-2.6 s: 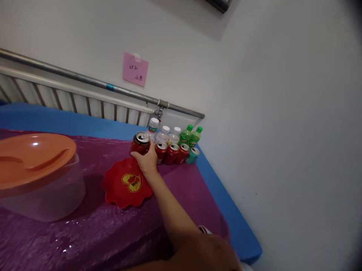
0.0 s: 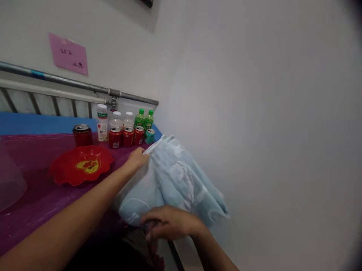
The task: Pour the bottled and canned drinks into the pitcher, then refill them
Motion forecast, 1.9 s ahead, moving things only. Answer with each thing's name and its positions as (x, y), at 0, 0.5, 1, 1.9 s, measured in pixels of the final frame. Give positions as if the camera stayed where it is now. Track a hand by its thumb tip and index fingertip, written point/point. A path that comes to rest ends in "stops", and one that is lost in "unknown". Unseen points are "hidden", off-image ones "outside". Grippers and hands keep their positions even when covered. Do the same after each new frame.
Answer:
folded light blue cloth: (173, 183) (158, 190) (169, 199) (162, 188)
right hand: (145, 234)/(139, 224) (199, 187)/(200, 184) (200, 192)/(198, 191) (141, 252)/(147, 251)

